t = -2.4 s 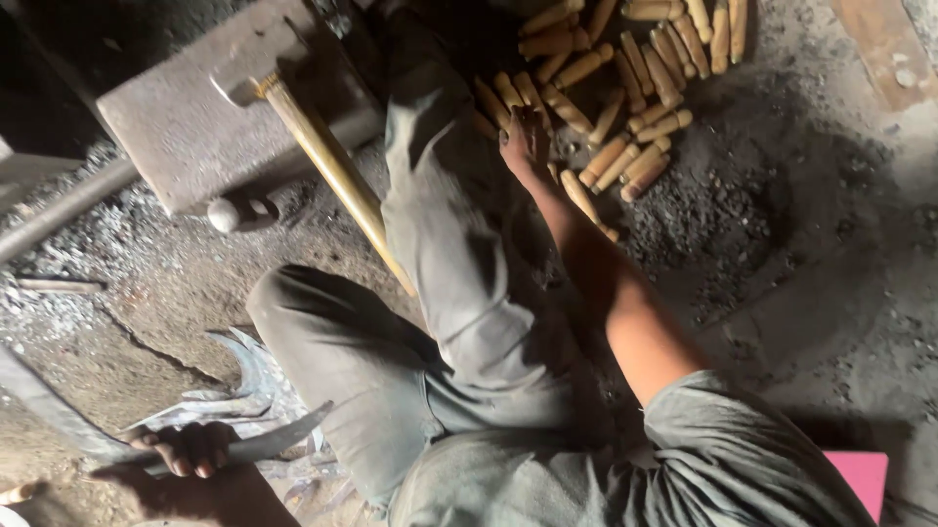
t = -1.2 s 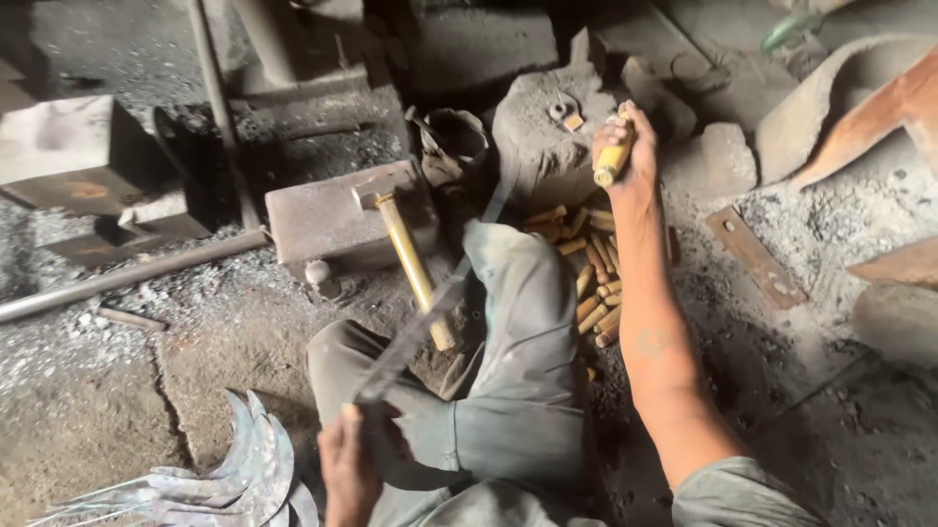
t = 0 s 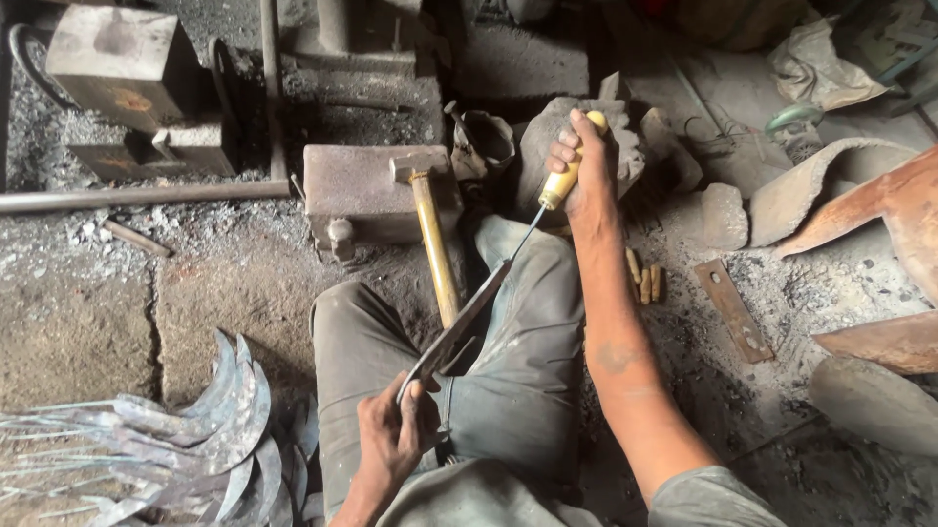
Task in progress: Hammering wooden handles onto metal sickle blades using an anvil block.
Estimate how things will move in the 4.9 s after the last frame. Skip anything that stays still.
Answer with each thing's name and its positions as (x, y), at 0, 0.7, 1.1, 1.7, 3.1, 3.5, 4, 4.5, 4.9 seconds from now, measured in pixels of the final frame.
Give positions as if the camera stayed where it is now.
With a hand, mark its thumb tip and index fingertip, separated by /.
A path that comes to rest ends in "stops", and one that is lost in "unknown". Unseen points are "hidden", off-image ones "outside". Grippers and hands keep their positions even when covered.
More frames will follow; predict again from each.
curved metal sickle blade: (460, 325) (407, 243) (335, 264) hidden (340, 301) (342, 295) (349, 294) (343, 308) (344, 304)
pale wooden sickle handle: (570, 162) (533, 111) (372, 185) (316, 195) (349, 220) (347, 227) (357, 230) (332, 245) (341, 245)
heavy hammer with yellow handle: (431, 234) (431, 234) (431, 234) (446, 259) (528, 167) (423, 229) (418, 236) (388, 199) (401, 218)
left hand: (416, 380)/(430, 392) (349, 313)/(338, 322) (309, 282)/(307, 279) (336, 174)/(333, 179) (375, 235)/(369, 224) (371, 240)/(368, 227) (375, 244)/(374, 233) (361, 250)/(348, 259) (363, 260)/(351, 258)
right hand: (578, 111)/(578, 123) (466, 133)/(471, 143) (349, 204)/(358, 198) (438, 260)/(463, 222) (490, 166)/(499, 166) (383, 240)/(402, 227) (381, 254)/(398, 241) (339, 196)/(373, 200) (355, 224)/(357, 175)

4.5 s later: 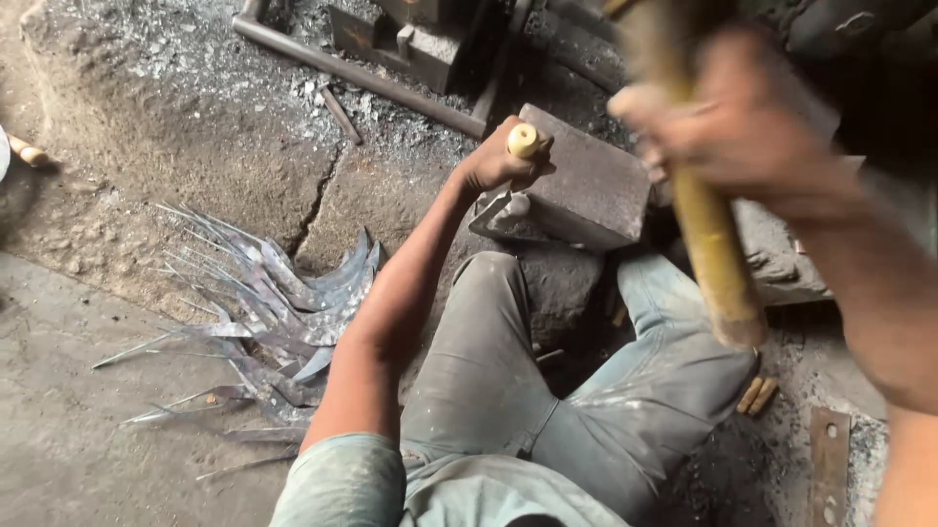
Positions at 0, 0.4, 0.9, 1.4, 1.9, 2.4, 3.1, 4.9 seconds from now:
curved metal sickle blade: (492, 209) (491, 205) (492, 214) hidden hidden hidden (524, 236) (544, 304)
pale wooden sickle handle: (522, 145) (524, 149) (530, 161) (536, 182) (534, 169) (527, 172) (572, 77) (554, 202)
heavy hammer with yellow handle: (686, 146) (667, 172) (652, 207) (647, 244) (653, 193) (750, 127) hidden hidden
left hand: (544, 166)/(528, 167) (533, 176)/(524, 167) (544, 182)/(533, 179) (547, 205)/(549, 193) (542, 193)/(536, 187) (537, 198)/(529, 191) (613, 70)/(591, 92) (416, 99)/(409, 102)
right hand: (624, 110)/(646, 134) (604, 146)/(631, 96) (593, 186)/(614, 194) (584, 211)/(601, 209) (597, 185)/(605, 187) (626, 150)/(640, 154) (711, 398)/(742, 380) unknown

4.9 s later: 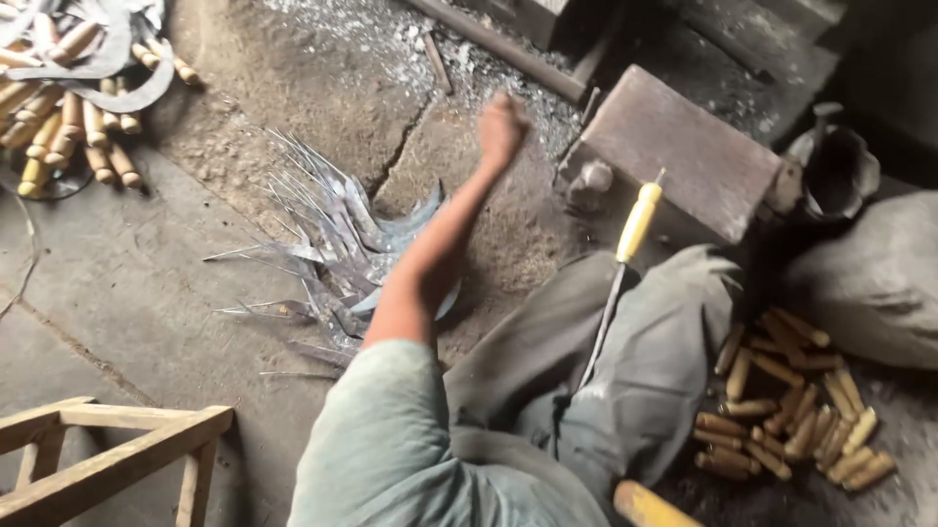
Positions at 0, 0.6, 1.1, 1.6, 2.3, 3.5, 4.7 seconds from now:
curved metal sickle blade: (602, 329) (602, 329) (602, 329) (602, 329) (602, 329) (589, 319) (573, 301)
pale wooden sickle handle: (638, 222) (638, 222) (638, 222) (638, 222) (638, 222) (640, 210) (622, 174)
heavy hammer with yellow handle: hidden hidden outside outside hidden (929, 340) (672, 238)
short metal chisel: (437, 63) (404, 43) (628, 97) (701, 167) (697, 176) (431, 109) (431, 109)
left hand: (515, 100)/(508, 102) (409, 57)/(405, 54) (622, 69)/(632, 74) (701, 177)/(706, 156) (700, 185)/(697, 172) (650, 221)/(623, 225) (626, 176)/(614, 194)

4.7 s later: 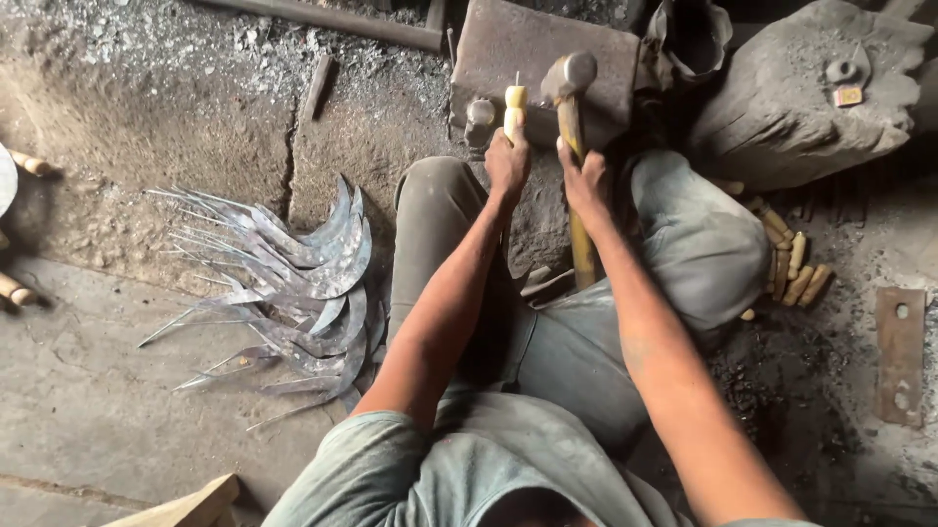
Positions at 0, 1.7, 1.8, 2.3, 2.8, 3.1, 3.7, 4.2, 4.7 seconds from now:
curved metal sickle blade: (507, 246) hidden hidden hidden hidden (494, 262) (515, 303) (509, 298) (512, 296)
pale wooden sickle handle: (514, 117) (524, 119) (522, 117) (503, 109) (493, 117) (491, 99) (528, 140) (529, 133) (539, 133)
heavy hammer with yellow handle: (576, 161) (849, 114) (676, 121) (754, 14) (647, 200) (889, 17) (626, 122) (589, 133) (631, 95)
left hand: (517, 117)/(514, 138) (555, 139)/(544, 136) (549, 133)/(539, 130) (537, 128)/(528, 129) (533, 123)/(510, 120) (511, 126)/(499, 132) (529, 150)/(536, 183) (533, 156)/(538, 190) (538, 144)/(548, 183)
right hand: (558, 144)/(576, 166) outside (626, 94)/(641, 85) outside (620, 151)/(640, 148) outside (612, 101)/(619, 109) (579, 111)/(582, 119) (599, 80)/(624, 71)

